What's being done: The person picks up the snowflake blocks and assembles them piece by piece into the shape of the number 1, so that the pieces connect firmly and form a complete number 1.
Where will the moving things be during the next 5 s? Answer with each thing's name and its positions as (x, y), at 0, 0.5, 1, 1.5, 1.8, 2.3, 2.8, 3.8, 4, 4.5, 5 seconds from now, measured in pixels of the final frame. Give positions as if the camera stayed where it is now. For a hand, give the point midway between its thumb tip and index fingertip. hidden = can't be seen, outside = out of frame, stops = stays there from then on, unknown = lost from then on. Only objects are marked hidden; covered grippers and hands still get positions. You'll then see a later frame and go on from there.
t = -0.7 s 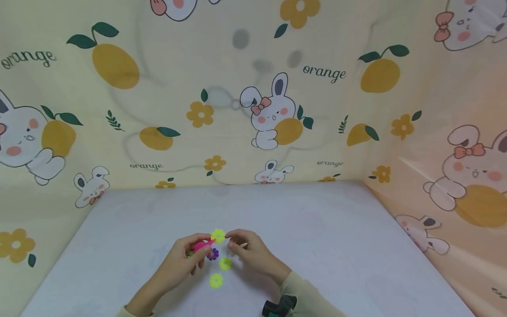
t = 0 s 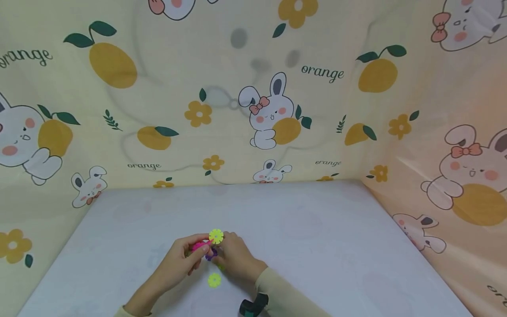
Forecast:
purple snowflake block: (212, 254) (217, 250) (230, 235) (232, 233) (230, 236) (229, 239) (228, 240) (227, 241) (228, 241) (222, 230) (218, 228)
right hand: (213, 252) (223, 246) (234, 231) (237, 228) (236, 231) (234, 235) (233, 237) (231, 236) (230, 234) (237, 227) (225, 249)

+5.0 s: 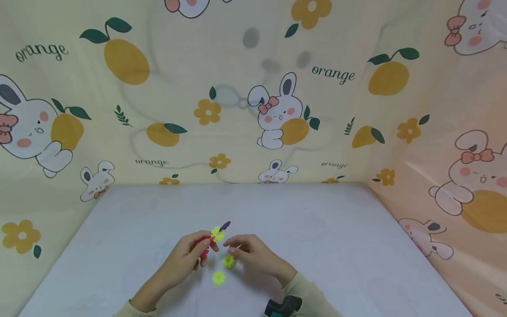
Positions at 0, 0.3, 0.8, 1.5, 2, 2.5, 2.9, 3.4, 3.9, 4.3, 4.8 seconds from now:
multicolored snowflake block chain: (208, 246) (206, 246) (203, 246) (196, 253) (199, 258) (212, 250) (211, 248) (211, 248) (211, 250) stops
purple snowflake block: (225, 226) (224, 227) (222, 225) (216, 230) (217, 236) (219, 239) (220, 239) (220, 241) (221, 244) stops
yellow snowflake block: (219, 277) (219, 277) (218, 278) (220, 273) (232, 245) (236, 233) (234, 232) (231, 236) (229, 238) stops
left hand: (220, 240) (219, 238) (217, 229) (216, 234) (217, 238) (223, 242) (224, 242) (225, 243) stops
right hand: (231, 248) (222, 267) (220, 278) (223, 269) (235, 238) (241, 228) (238, 229) (235, 233) (234, 235) (231, 235) (229, 238)

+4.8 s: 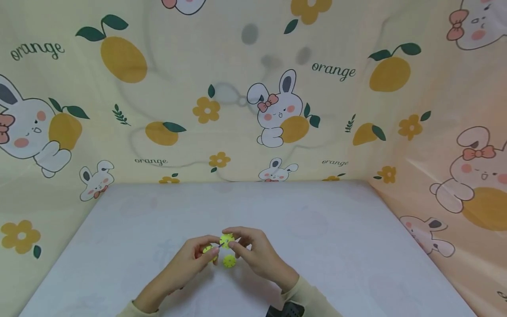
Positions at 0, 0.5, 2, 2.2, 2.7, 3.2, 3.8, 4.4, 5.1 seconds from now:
multicolored snowflake block chain: (208, 251) (204, 253) (201, 262) (202, 261) (202, 262) (202, 263) (204, 258) (203, 253) (204, 252)
yellow snowflake block: (230, 261) (230, 261) (230, 261) (230, 261) (230, 261) (233, 253) (233, 231) stops
right hand: (229, 238) (230, 232) (231, 252) (231, 254) (234, 259) (236, 250) (237, 229) (238, 227) (238, 231)

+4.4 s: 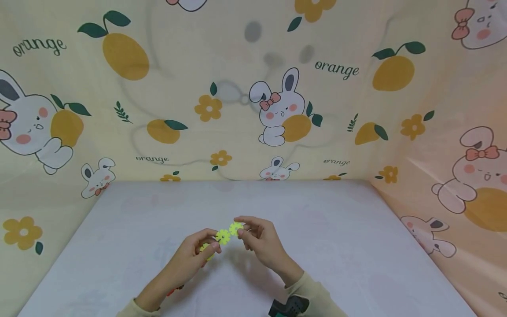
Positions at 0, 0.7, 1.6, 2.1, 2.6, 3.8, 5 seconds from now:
multicolored snowflake block chain: (204, 251) (205, 250) (205, 250) (206, 251) (206, 251) (204, 249) (219, 263)
purple snowflake block: hidden hidden (217, 244) (217, 245) (217, 245) (216, 243) (232, 241)
yellow snowflake block: (223, 236) (224, 238) (225, 239) (225, 239) (224, 239) (222, 238) (237, 233)

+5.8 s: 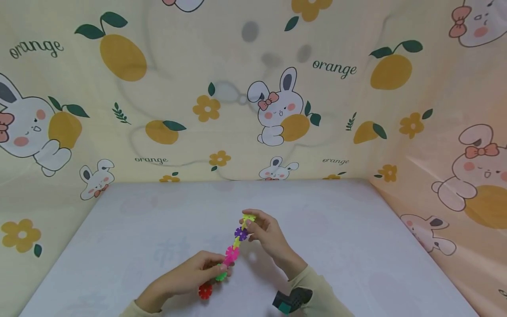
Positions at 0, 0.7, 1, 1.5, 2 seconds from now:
multicolored snowflake block chain: (231, 254) (233, 255) (232, 256) (229, 260) (225, 263)
purple snowflake block: (241, 233) (238, 234) (236, 235) (232, 239) (226, 243)
yellow snowflake block: (245, 225) (240, 226) (238, 226) (233, 231) (227, 234)
yellow snowflake block: (249, 217) (242, 218) (240, 217) (234, 223) (227, 227)
right hand: (248, 216) (248, 215) (248, 215) (243, 221) (235, 231)

